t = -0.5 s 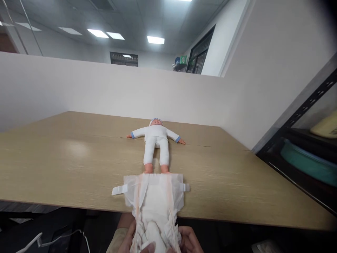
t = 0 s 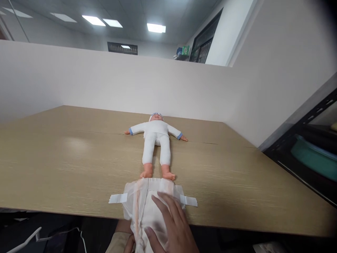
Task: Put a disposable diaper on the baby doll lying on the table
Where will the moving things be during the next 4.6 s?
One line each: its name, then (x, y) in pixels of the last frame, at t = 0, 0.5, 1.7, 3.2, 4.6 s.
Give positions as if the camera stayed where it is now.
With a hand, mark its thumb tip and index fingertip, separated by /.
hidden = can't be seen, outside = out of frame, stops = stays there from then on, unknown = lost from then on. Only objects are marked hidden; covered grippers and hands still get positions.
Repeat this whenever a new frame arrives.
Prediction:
baby doll in white outfit: (157, 138) (157, 138) (157, 134) (149, 124) (155, 135)
white disposable diaper: (153, 214) (153, 211) (152, 202) (152, 154) (154, 153)
right hand: (153, 224)/(152, 200) (145, 207)/(145, 183) (147, 200)/(146, 179) (160, 147)/(158, 142) (176, 161)/(166, 158)

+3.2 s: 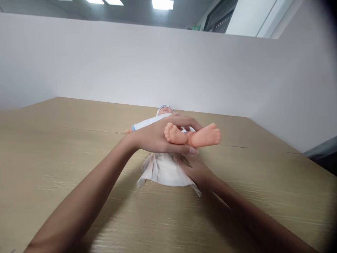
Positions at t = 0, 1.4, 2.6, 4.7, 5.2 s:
baby doll in white outfit: (168, 130) (170, 140) (171, 142) (171, 151) (171, 151)
white disposable diaper: (167, 169) (170, 167) (170, 167) (173, 153) (171, 156)
left hand: (198, 155)/(207, 140) (145, 185)/(152, 172) (147, 182)/(156, 172) (166, 134)/(165, 139) (161, 128)/(163, 127)
right hand: (178, 158)/(174, 151) (202, 179)/(188, 175) (198, 178)/(187, 177) (184, 136)/(180, 142) (197, 152)/(196, 150)

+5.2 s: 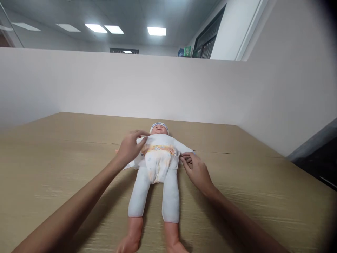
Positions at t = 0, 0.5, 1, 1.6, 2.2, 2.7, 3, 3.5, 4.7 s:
white disposable diaper: (158, 162) (158, 167) (156, 167) (156, 169) (156, 169) (156, 169) (156, 169) (156, 162) (156, 164)
left hand: (148, 137)/(151, 136) (172, 153)/(172, 150) (176, 161)/(173, 151) (175, 164)/(172, 151) (177, 161)/(172, 149) (174, 160)/(173, 148) (175, 160)/(173, 146) (133, 149)/(132, 149) (134, 145)/(128, 154)
right hand: (183, 158)/(182, 156) (183, 164)/(186, 166) (181, 166)/(186, 166) (181, 160)/(186, 168) (169, 148)/(174, 155) (170, 146)/(173, 154) (176, 152)/(172, 152) (176, 161)/(168, 150) unknown

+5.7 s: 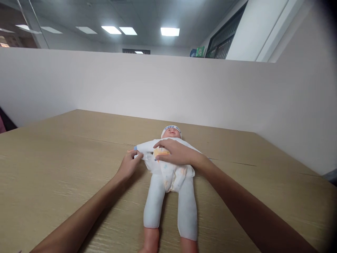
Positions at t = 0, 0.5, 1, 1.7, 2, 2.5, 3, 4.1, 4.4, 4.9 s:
left hand: (143, 153)/(141, 160) (143, 153)/(138, 159) (144, 152)/(137, 160) (156, 143)/(159, 157) (160, 152)/(159, 148) (153, 150)/(153, 148) (171, 191)/(160, 189) (169, 185)/(160, 188) (167, 184)/(157, 177) (167, 186)/(160, 176)
right hand: (157, 156)/(154, 148) (157, 157)/(150, 162) (152, 155)/(154, 162) (160, 146)/(168, 157) (163, 149)/(170, 156) (179, 146)/(175, 144) (182, 194)/(184, 193) (178, 201)/(177, 195) (178, 194)/(183, 186) (178, 196)/(180, 189)

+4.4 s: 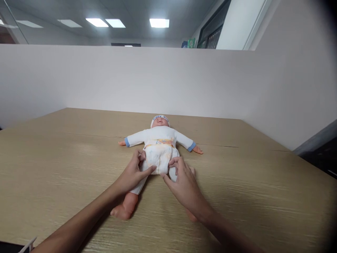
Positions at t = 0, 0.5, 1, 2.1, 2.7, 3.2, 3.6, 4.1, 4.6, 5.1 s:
left hand: (154, 165)/(145, 160) (155, 167)/(149, 160) (156, 167)/(151, 162) (151, 169)/(144, 162) (150, 170)/(144, 163) (153, 165)/(147, 160) (153, 170)/(150, 169) (149, 156)/(152, 157) (146, 152)/(147, 158) (144, 151)/(146, 155)
right hand: (165, 173)/(170, 166) (165, 175)/(167, 170) (163, 175)/(165, 171) (165, 171)/(167, 172) (165, 171)/(166, 171) (166, 168)/(165, 166) (166, 168)/(168, 172) (165, 167)/(166, 168) (167, 160)/(169, 166) (168, 160)/(172, 162)

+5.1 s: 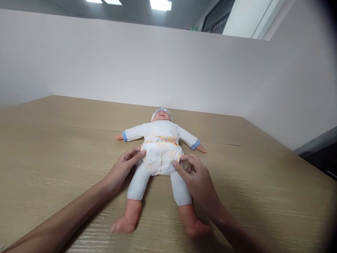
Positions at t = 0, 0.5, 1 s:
left hand: (145, 150)/(146, 154) (137, 148)/(138, 145) (133, 134)/(131, 130)
right hand: (173, 160)/(176, 163) (186, 160)/(183, 154) (190, 142)/(194, 133)

